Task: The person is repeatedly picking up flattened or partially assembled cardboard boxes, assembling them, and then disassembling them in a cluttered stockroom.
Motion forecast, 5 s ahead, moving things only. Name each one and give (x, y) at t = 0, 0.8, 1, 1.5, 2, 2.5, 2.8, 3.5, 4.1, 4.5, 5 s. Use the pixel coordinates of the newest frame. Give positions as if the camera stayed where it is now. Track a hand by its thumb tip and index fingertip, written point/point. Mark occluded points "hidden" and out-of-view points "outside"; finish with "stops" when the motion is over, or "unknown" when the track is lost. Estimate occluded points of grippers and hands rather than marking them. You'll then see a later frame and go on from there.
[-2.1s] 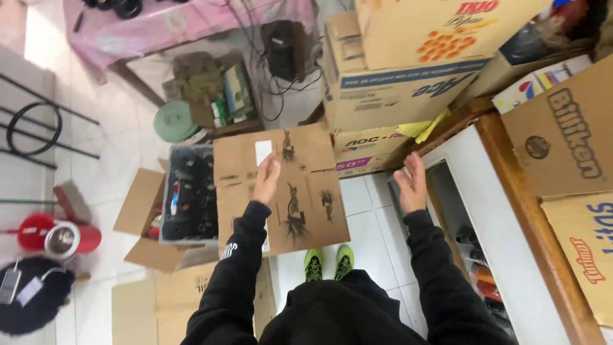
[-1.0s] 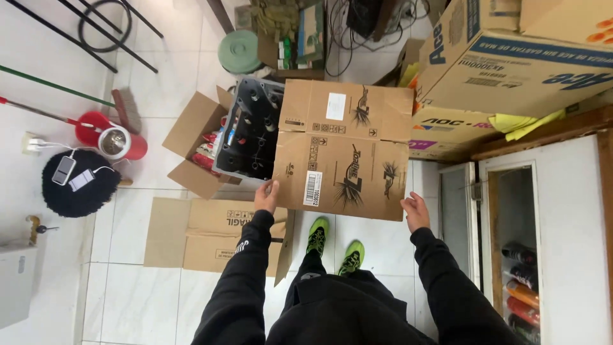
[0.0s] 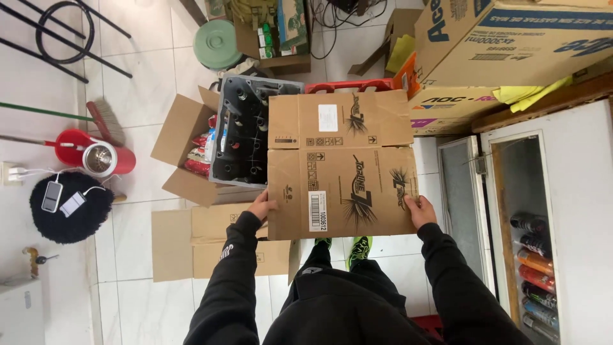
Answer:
brown Topline 7 cardboard box: (341, 165) (400, 225) (429, 259) (460, 339) outside outside outside outside outside outside outside
left hand: (285, 204)/(284, 186) (340, 212)/(339, 201) (380, 218)/(378, 212) (433, 267)/(428, 260) outside outside outside outside outside outside outside
right hand: (403, 192)/(407, 198) (453, 277)/(458, 281) (473, 319)/(474, 323) outside outside outside outside outside outside outside outside

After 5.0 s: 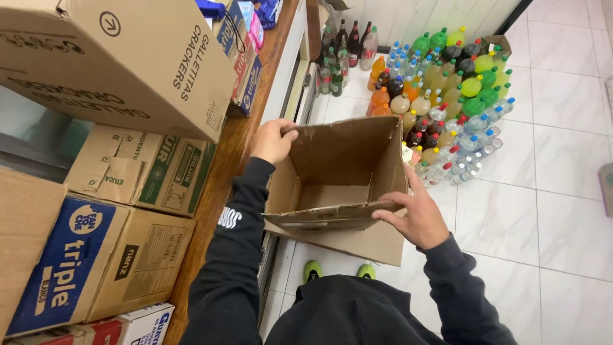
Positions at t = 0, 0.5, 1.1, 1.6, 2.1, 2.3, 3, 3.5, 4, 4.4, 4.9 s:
brown Topline 7 cardboard box: (335, 173) (339, 172) (338, 169) (336, 166) (334, 168) (336, 166) (341, 167) (344, 165) (348, 170) (354, 171) (355, 171)
left hand: (295, 134)/(296, 128) (284, 126)/(276, 119) (287, 148)/(300, 131) (283, 140)/(303, 122) (289, 139)/(305, 126) (288, 137)/(303, 121) (284, 137)/(300, 119) (328, 135)/(302, 129) (321, 140)/(313, 121) (326, 140)/(311, 147) (315, 139)/(323, 133)
right hand: (375, 211)/(383, 198) (398, 204)/(407, 201) (388, 189)/(403, 171) (370, 204)/(371, 179) (350, 212)/(363, 169) (358, 204)/(370, 175) (377, 187)/(389, 184) (353, 159)/(380, 136) (360, 156)/(370, 132) (374, 151)/(379, 133) (378, 148)/(382, 132)

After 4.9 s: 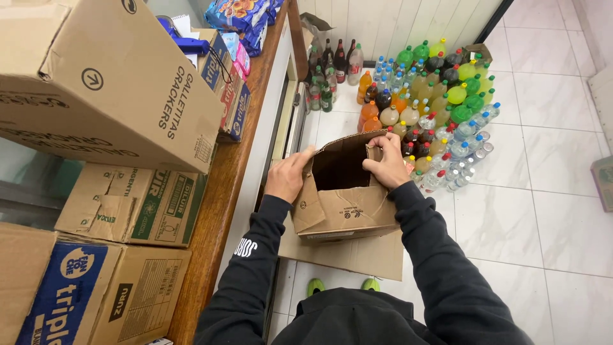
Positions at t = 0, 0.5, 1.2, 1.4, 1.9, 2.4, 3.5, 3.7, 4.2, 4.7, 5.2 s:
brown Topline 7 cardboard box: (346, 189) (351, 191) (352, 191) (350, 194) (344, 194) (346, 194) (351, 196) (353, 201) (345, 176) (340, 196) (343, 195)
left hand: (304, 161)/(311, 154) (300, 164)/(315, 157) (299, 165)/(314, 161) (303, 165)/(316, 164) (316, 182)/(324, 169) (332, 192)/(311, 158) (298, 181)/(295, 180) (293, 185)/(299, 178) (269, 190)/(268, 177) (283, 205)/(283, 194) (293, 176)/(306, 166)
right hand: (367, 165)/(370, 148) (377, 164)/(376, 147) (383, 140)/(382, 142) (376, 143)/(373, 143) (366, 151)/(372, 151) (358, 153)/(366, 156) (390, 183)/(391, 171) (416, 184)/(404, 175) (390, 210)/(399, 173) (373, 231)/(388, 205) (382, 222)/(390, 219)

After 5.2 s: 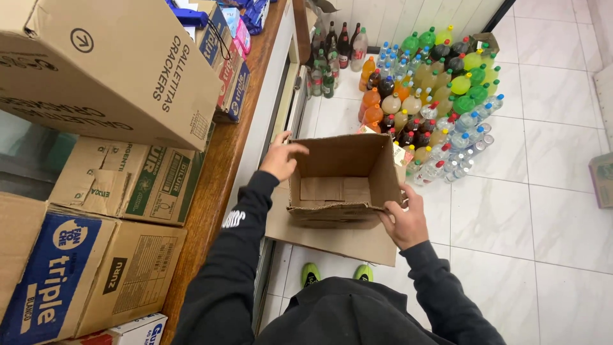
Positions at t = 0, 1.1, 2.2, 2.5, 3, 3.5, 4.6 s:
left hand: (292, 160)/(306, 150) (314, 154)/(311, 140) (334, 176)/(333, 149) (327, 170)/(328, 160) (324, 175)/(327, 166) (322, 183)/(327, 176) (329, 186)/(316, 168)
right hand: (380, 208)/(388, 206) (356, 182)/(374, 168) (368, 172)/(376, 154) (373, 174)/(381, 157) (377, 168)/(379, 158) (371, 156)/(371, 157) (372, 153)/(383, 144)

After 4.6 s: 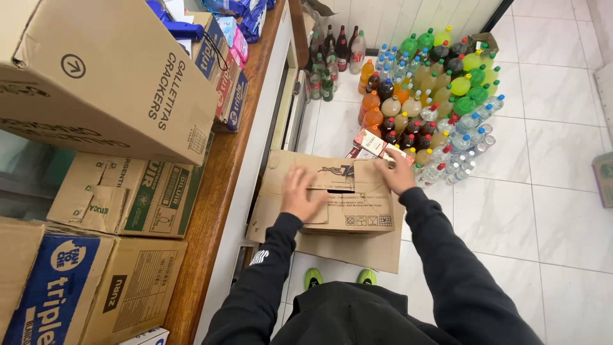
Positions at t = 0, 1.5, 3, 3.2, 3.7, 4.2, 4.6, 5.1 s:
brown Topline 7 cardboard box: (345, 196) outside hidden hidden hidden hidden hidden hidden
left hand: (329, 194)/(316, 176) outside unknown
right hand: (372, 160)/(383, 149) (273, 314)/(265, 312) unknown

